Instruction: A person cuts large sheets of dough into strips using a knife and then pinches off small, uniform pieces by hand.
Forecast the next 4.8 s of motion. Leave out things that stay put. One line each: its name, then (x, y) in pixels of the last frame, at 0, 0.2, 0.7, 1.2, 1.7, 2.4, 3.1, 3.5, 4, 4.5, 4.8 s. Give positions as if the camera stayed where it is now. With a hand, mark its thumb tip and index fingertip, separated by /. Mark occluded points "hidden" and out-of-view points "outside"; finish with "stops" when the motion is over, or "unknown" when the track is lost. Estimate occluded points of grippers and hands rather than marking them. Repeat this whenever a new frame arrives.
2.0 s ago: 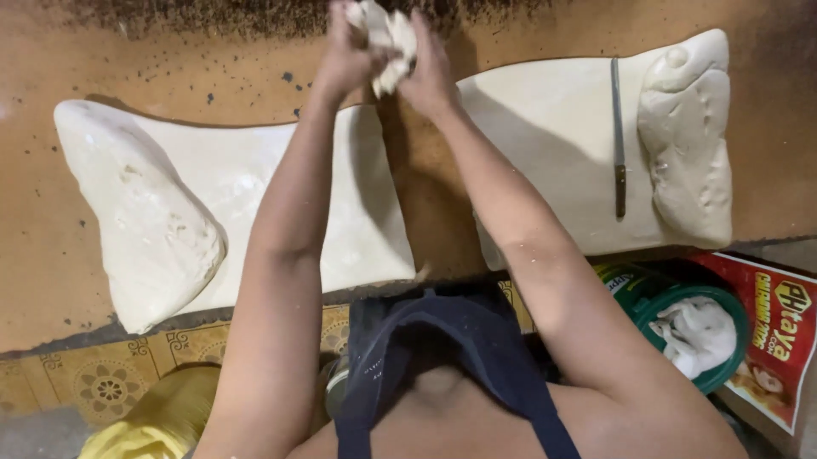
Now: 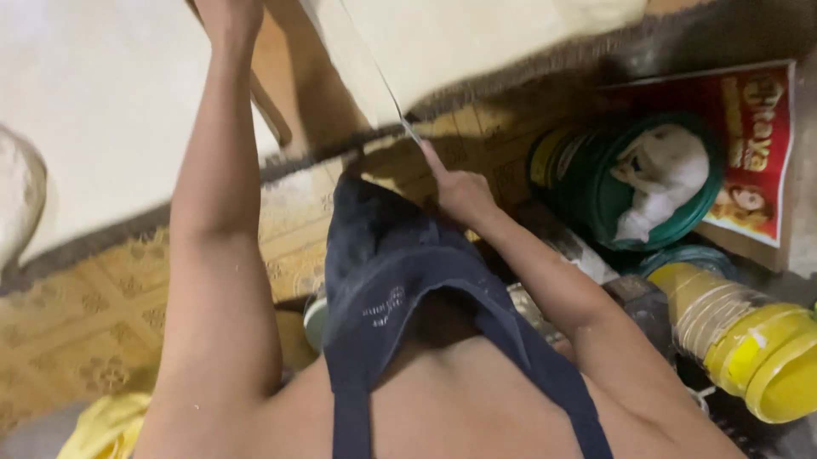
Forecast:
long knife with dark handle: (414, 135) (454, 223) (339, 237) (289, 214) (269, 203) (419, 166) (391, 68) (375, 8) (436, 72) (450, 106) (457, 123)
left hand: (279, 20)/(262, 12) (295, 157)/(282, 155) (281, 240)/(277, 246) (198, 200)/(195, 202) (210, 199)/(208, 205) (275, 248)/(268, 251) (212, 172)/(209, 171) (226, 179)/(213, 172) stops
right hand: (442, 179)/(424, 141) (478, 251)/(471, 235) (367, 241)/(372, 240) (304, 230)/(307, 236) (255, 201)/(252, 206) (432, 196)/(417, 200) outside (403, 72)/(375, 17) (463, 129)/(446, 90) unknown

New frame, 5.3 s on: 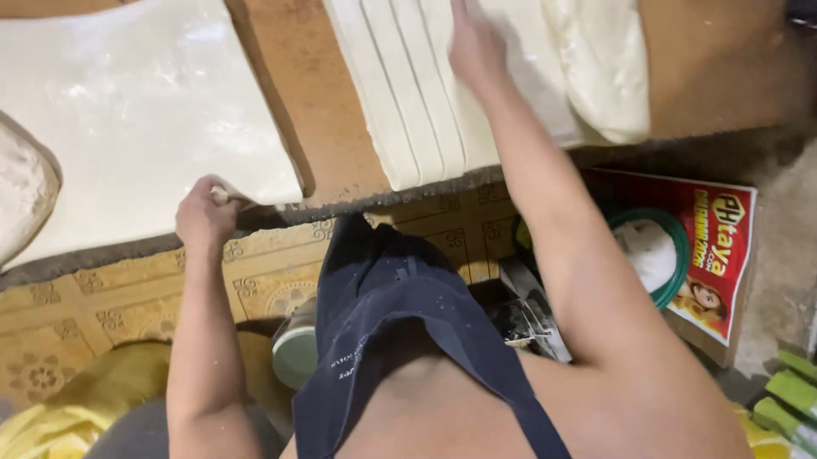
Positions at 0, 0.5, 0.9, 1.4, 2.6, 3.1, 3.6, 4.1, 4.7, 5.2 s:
long knife with dark handle: (474, 158) (478, 124) (522, 196) (506, 25) stops
strip of dough: (374, 89) (374, 89) (374, 89) (377, 86) (266, 102) (210, 98) (233, 98) (202, 91) (209, 107) (203, 90)
left hand: (245, 201)/(235, 196) (240, 208)/(227, 194) (328, 241)/(316, 217) (314, 159)/(329, 127) (343, 161)/(319, 90) (214, 22)/outside (286, 8)/outside (245, 12)/outside (237, 36)/outside (262, 38)/(258, 16)
right hand: (467, 52)/outside (505, 193)/(489, 147) (525, 249)/(529, 217) outside (259, 141)/(310, 137) (112, 12)/outside outside outside (223, 22)/outside (217, 9)/outside

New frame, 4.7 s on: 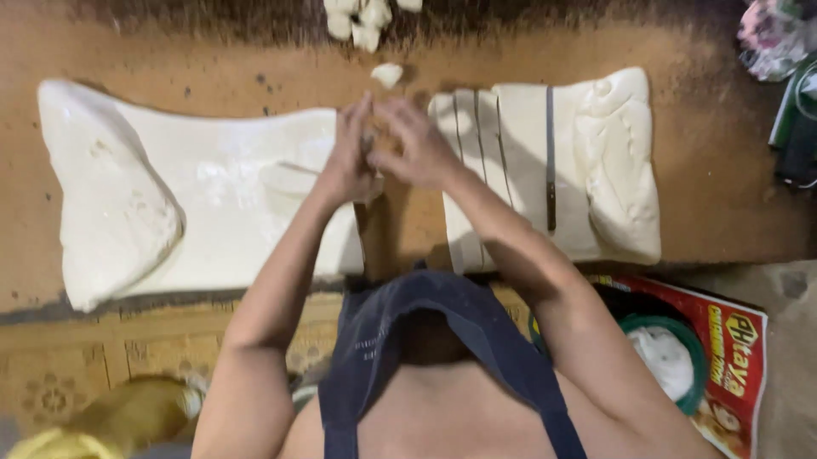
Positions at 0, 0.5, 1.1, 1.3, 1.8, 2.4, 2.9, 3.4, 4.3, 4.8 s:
strip of dough: (310, 182) (309, 169) (295, 168) (304, 174) (294, 181) (295, 175) (341, 136) (329, 118) (349, 124) (362, 143)
left hand: (366, 152)/(364, 96) (383, 155)/(386, 143) (362, 158)/(357, 106) (374, 154)/(375, 124) (368, 171)/(365, 139) (363, 169)/(363, 149) (353, 143)/(362, 119) (369, 159)/(369, 93) (372, 133)/(379, 116) (367, 145)/(373, 68)
right hand: (365, 147)/(372, 112) (366, 141)/(370, 128) (357, 151)/(358, 144) (356, 153)/(353, 125) (360, 151)/(373, 92) (361, 139)/(373, 99) (336, 147)/(336, 114) (375, 140)/(386, 113) (358, 122)/(357, 103) (354, 141)/(361, 114)

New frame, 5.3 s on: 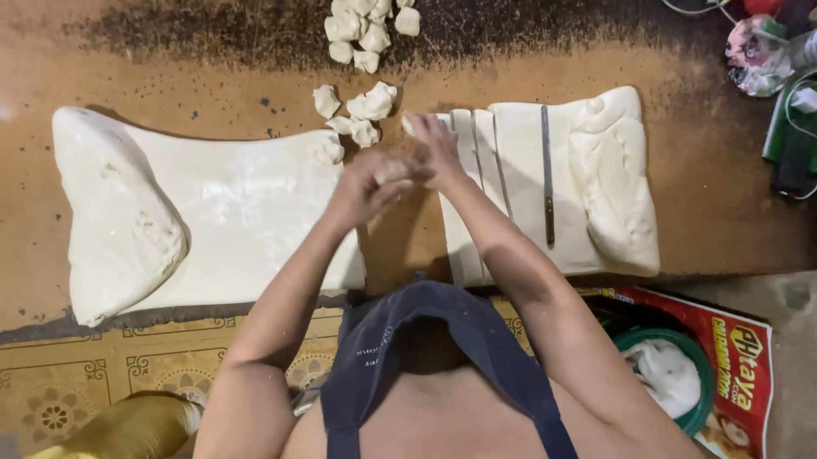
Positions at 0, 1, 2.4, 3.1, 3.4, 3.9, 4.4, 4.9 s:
strip of dough: (388, 172) (375, 141) hidden hidden hidden hidden hidden hidden
strip of dough: (458, 232) (458, 232) (458, 232) (431, 199) (476, 173) (340, 186) (329, 140) (330, 147)
bunch of small dough pieces: (359, 112) (359, 112) (378, 4) (369, 26) stops
left hand: (402, 179)/(397, 163) (383, 150)/(386, 129) (380, 32)/(378, 30) (454, 232)/(447, 196) (405, 211)/(405, 178) (426, 203)/(424, 192) (414, 130)/(411, 105) (407, 161)/(405, 130)
right hand: (382, 151)/(401, 120) (366, 142)/(370, 127) unknown

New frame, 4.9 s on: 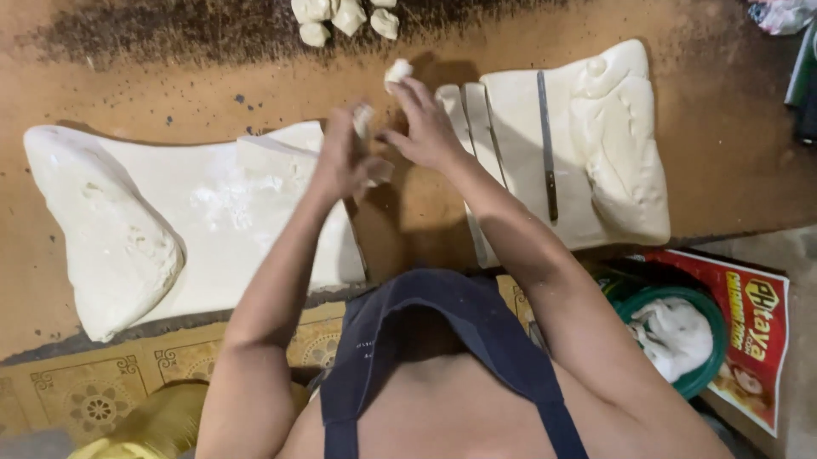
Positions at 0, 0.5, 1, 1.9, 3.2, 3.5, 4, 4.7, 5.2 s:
strip of dough: (304, 161) (319, 177) (305, 164) (284, 170) (272, 150) (320, 145) (388, 185) (375, 145) (351, 136)
bunch of small dough pieces: (398, 74) (327, 86) stops
left hand: (390, 160)/(384, 129) (398, 187)/(388, 195) (376, 157)/(372, 168) (362, 169)/(363, 142) (345, 160)/(330, 112) (343, 151)/(343, 124) (398, 196)/(395, 178) (380, 151)/(380, 141) (362, 157)/(355, 96)
right hand: (377, 147)/(384, 85) (384, 138)/(408, 125) (356, 140)/(368, 133) (375, 152)/(374, 98) (335, 150)/(332, 95) (321, 153)/(310, 130) (388, 139)/(407, 107) (357, 148)/(366, 130) (343, 157)/(344, 141)

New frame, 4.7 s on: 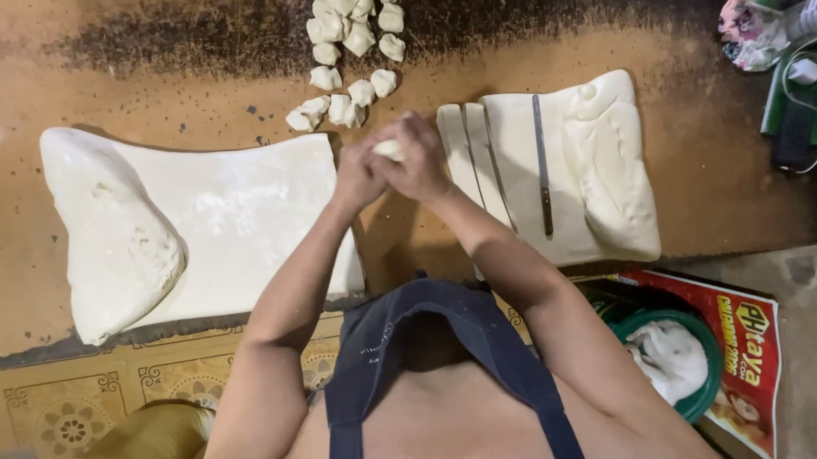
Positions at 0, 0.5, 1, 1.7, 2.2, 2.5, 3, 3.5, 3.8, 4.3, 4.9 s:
strip of dough: (384, 150) (362, 139) (376, 177) (378, 144) (399, 158) (369, 136) (402, 189) (379, 128) (405, 165) hidden hidden
strip of dough: (458, 163) (458, 163) (458, 163) (458, 163) (458, 163) (458, 163) (458, 163) (458, 163) (458, 163) (458, 163) (470, 179)
bunch of small dough pieces: (343, 101) (343, 101) (343, 101) (343, 101) (343, 101) (343, 101) (343, 101) (343, 101) (343, 101) (364, 33) (352, 33)
left hand: (387, 157)/(388, 147) (371, 161)/(368, 102) (400, 177)/(389, 138) (388, 153)/(391, 99) (391, 170)/(396, 160) (387, 174)/(386, 141) (403, 184)/(397, 194) (372, 149)/(381, 141) (386, 159)/(403, 160) (351, 57)/(357, 5) (396, 214)/(405, 196)
right hand: (367, 151)/(377, 134) (354, 158)/(357, 143) (384, 165)/(395, 110) (367, 152)/(365, 132) (378, 153)/(390, 151) (371, 164)/(391, 108) (387, 135)/(405, 135) (361, 137)/(370, 120) (371, 123)/(385, 87) (358, 74)/(383, 32) (411, 113)/(427, 108)

